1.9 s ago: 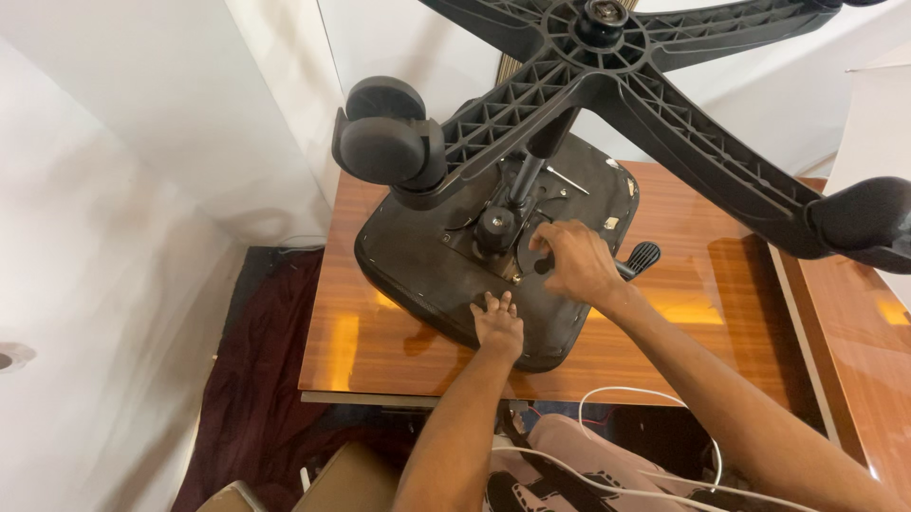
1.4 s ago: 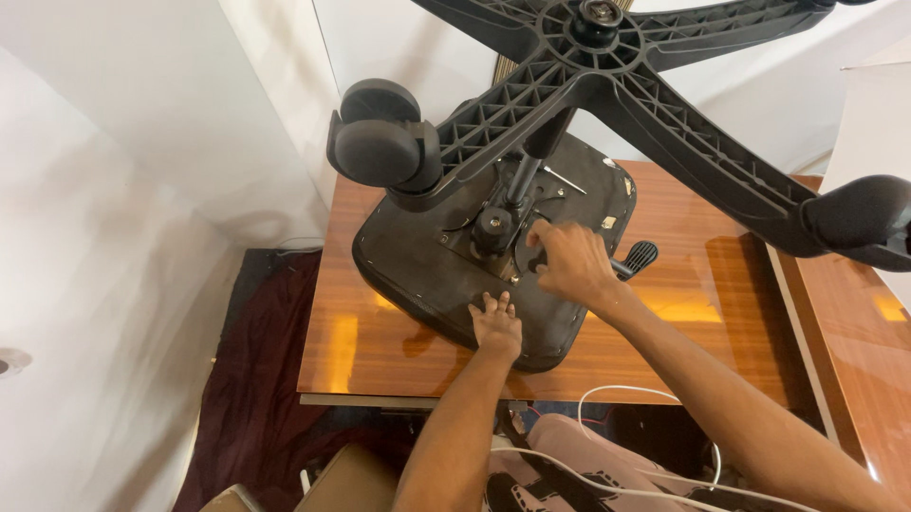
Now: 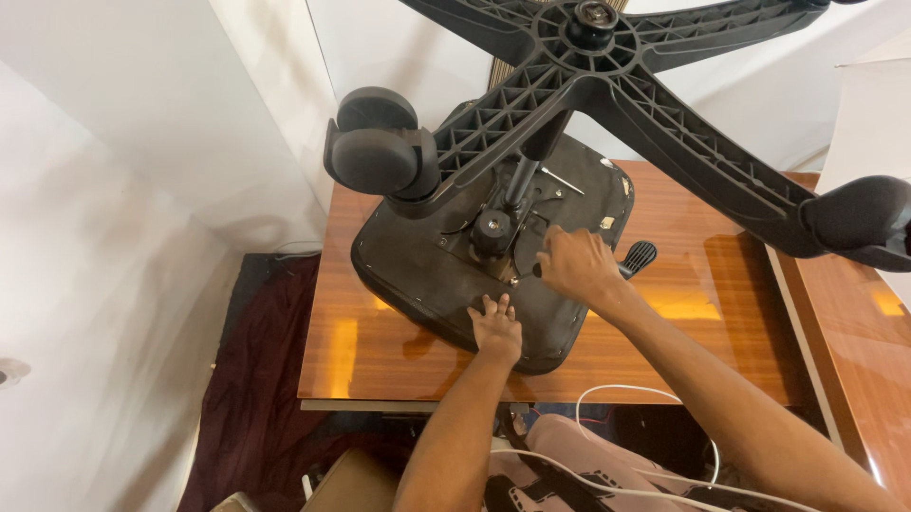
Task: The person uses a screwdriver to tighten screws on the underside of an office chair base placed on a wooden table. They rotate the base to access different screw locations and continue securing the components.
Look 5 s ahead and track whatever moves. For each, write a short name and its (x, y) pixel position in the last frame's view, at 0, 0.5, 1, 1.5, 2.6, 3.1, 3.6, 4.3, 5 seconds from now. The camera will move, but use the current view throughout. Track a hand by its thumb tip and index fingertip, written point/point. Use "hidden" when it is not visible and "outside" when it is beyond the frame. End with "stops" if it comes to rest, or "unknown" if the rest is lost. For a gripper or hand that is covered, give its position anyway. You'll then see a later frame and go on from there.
black-handled screwdriver: (539, 267) (541, 266) (538, 267) (536, 265) (544, 271) (545, 277) (573, 347) (609, 360) (638, 303)
left hand: (505, 351)/(510, 311) (505, 350)/(510, 312) (506, 347)/(509, 312) (504, 350)/(510, 310) (505, 348)/(509, 309) (506, 347)/(509, 306) (512, 327)/(514, 315) (506, 278)/(510, 277) (502, 305)/(499, 276)
right hand: (539, 257)/(554, 245) (543, 269)/(539, 245) (542, 263)/(548, 232) (533, 266)/(542, 240) (544, 257)/(560, 244) (561, 293)/(550, 271) (591, 365)/(591, 365) (612, 377)/(615, 388) (619, 310)/(627, 330)

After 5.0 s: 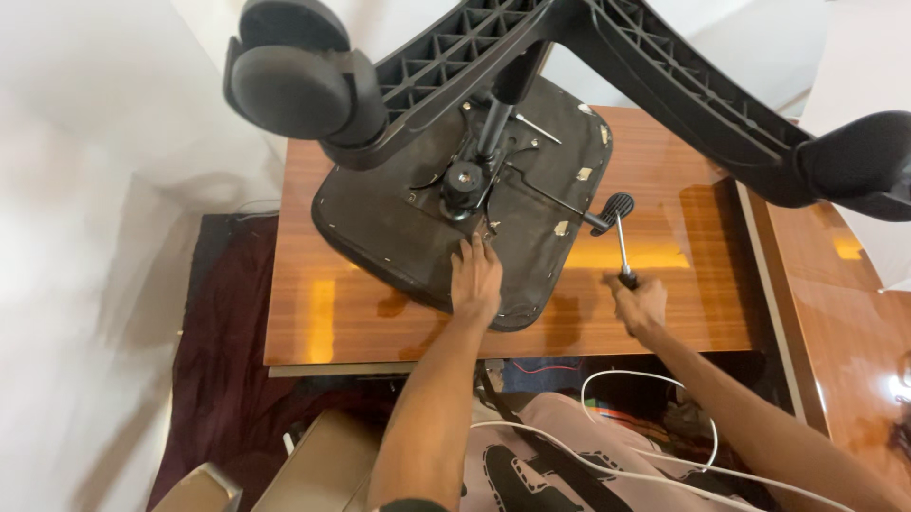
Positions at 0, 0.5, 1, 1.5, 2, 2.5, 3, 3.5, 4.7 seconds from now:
black-handled screwdriver: (625, 267) (584, 228) (574, 232) (525, 261) (490, 277) (484, 285) (517, 270) (508, 274) (501, 273)
left hand: (486, 273)/(482, 243) (490, 316)/(488, 277) (477, 310)/(479, 284) (396, 282)/(408, 262) (439, 294)/(372, 328) (406, 289)/(360, 302) (418, 286)/(407, 279) (473, 283)/(466, 263) (465, 280)/(467, 276)
right hand: (605, 275)/(612, 296) (590, 238)/(583, 203) (585, 246)/(582, 230) (540, 286)/(539, 271) (502, 306)/(505, 277) (500, 308)/(501, 263) (543, 292)/(534, 277) (524, 281)/(527, 263) (515, 276)/(512, 260)

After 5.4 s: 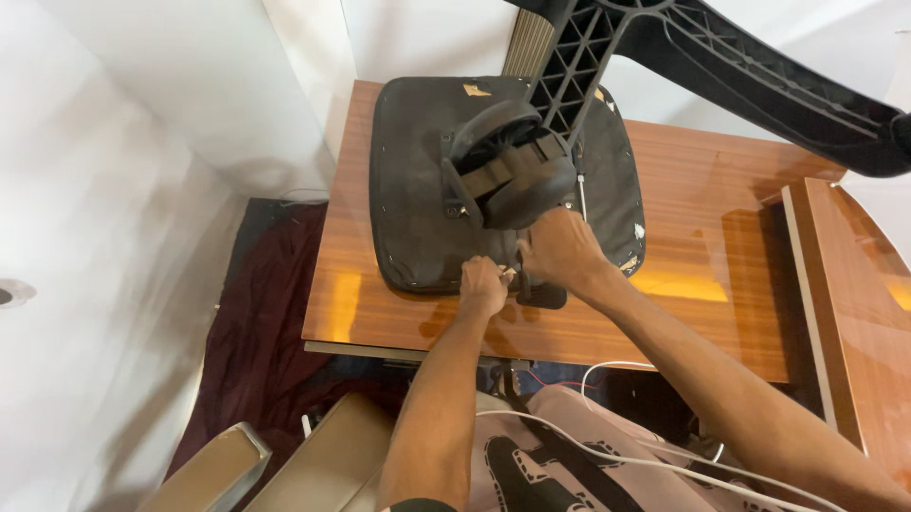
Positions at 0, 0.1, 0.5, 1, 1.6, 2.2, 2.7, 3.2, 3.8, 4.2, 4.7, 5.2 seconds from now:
black-handled screwdriver: (518, 256) (517, 249) (518, 254) (521, 251) (526, 248) hidden hidden hidden hidden (533, 244) (524, 246) (523, 250)
left hand: (509, 277)/(501, 276) (508, 276)/(497, 275) (508, 276)/(498, 280) (507, 270)/(502, 271) (512, 267)/(510, 265) (521, 267)/(509, 256) (523, 258)/(519, 249) (524, 259)/(517, 256) (516, 257)/(510, 252) (540, 254)/(531, 233) (532, 264)/(522, 248) (522, 257)/(512, 251)
right hand: (520, 241)/(540, 242) (514, 241)/(527, 239) (525, 262)/(526, 239) (525, 242)/(535, 246) (528, 251)/(527, 214) (528, 252)/(532, 226) (522, 253)/(543, 243) (528, 251)/(541, 227) (524, 251)/(545, 234) (540, 257)/(544, 234) (529, 255)/(539, 234) (516, 254)/(546, 235)

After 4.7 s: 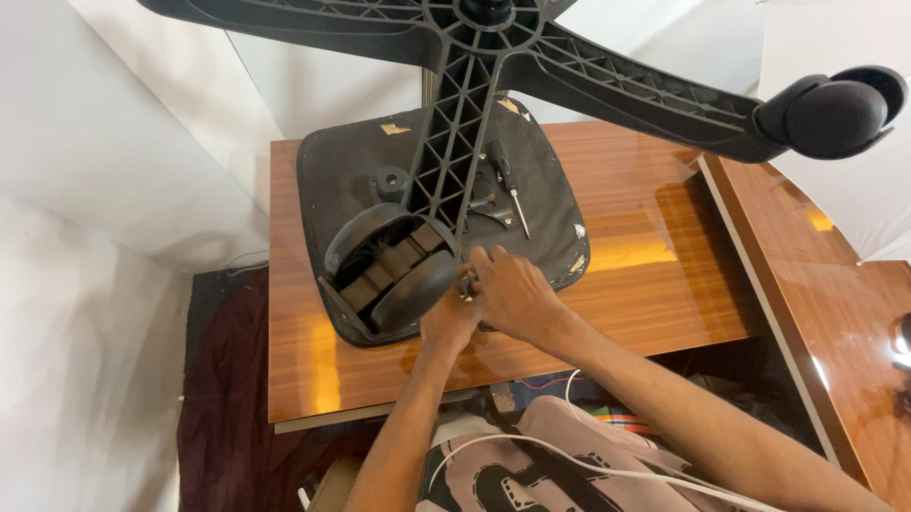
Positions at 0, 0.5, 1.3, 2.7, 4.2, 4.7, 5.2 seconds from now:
right hand: (477, 289)/(482, 266) (466, 291)/(490, 265) (476, 295)/(480, 274) (481, 301)/(472, 275) (479, 286)/(476, 265) (478, 285)/(472, 266) (471, 295)/(460, 279)

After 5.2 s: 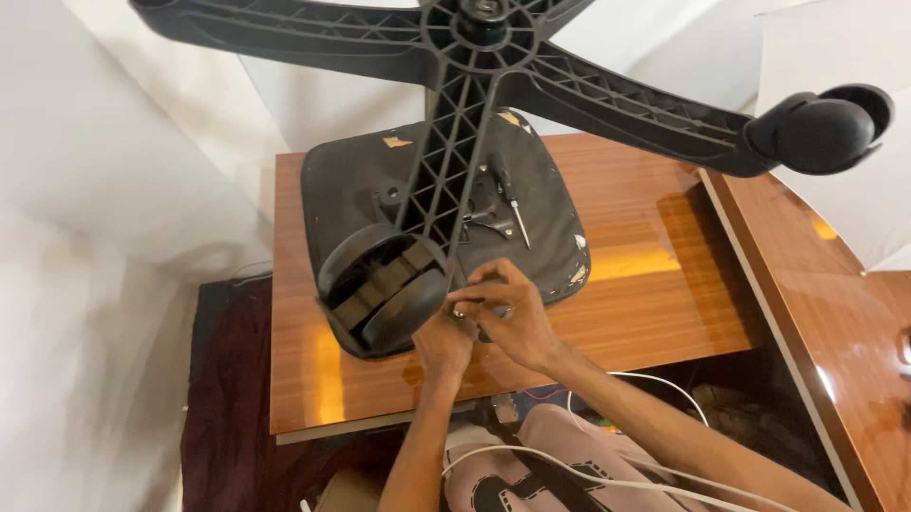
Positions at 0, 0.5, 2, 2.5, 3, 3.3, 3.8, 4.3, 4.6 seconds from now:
black-handled screwdriver: (474, 307) (474, 311) (474, 288) (473, 288) (473, 290) (473, 298) (471, 301) (478, 292) (482, 287)
left hand: (468, 312)/(465, 300) (462, 312)/(460, 299) (481, 308)/(465, 293) (482, 306)/(463, 292) (481, 306)/(464, 291) (476, 307)/(466, 304) (476, 309)/(465, 292) (471, 376)/(453, 323) (466, 378)/(458, 324)
right hand: (465, 307)/(454, 291) (464, 314)/(453, 297) (483, 287)/(466, 267) (485, 288)/(469, 269) (482, 291)/(468, 271) (472, 299)/(463, 284) (474, 301)/(464, 282) (483, 281)/(473, 266) (491, 279)/(473, 262)

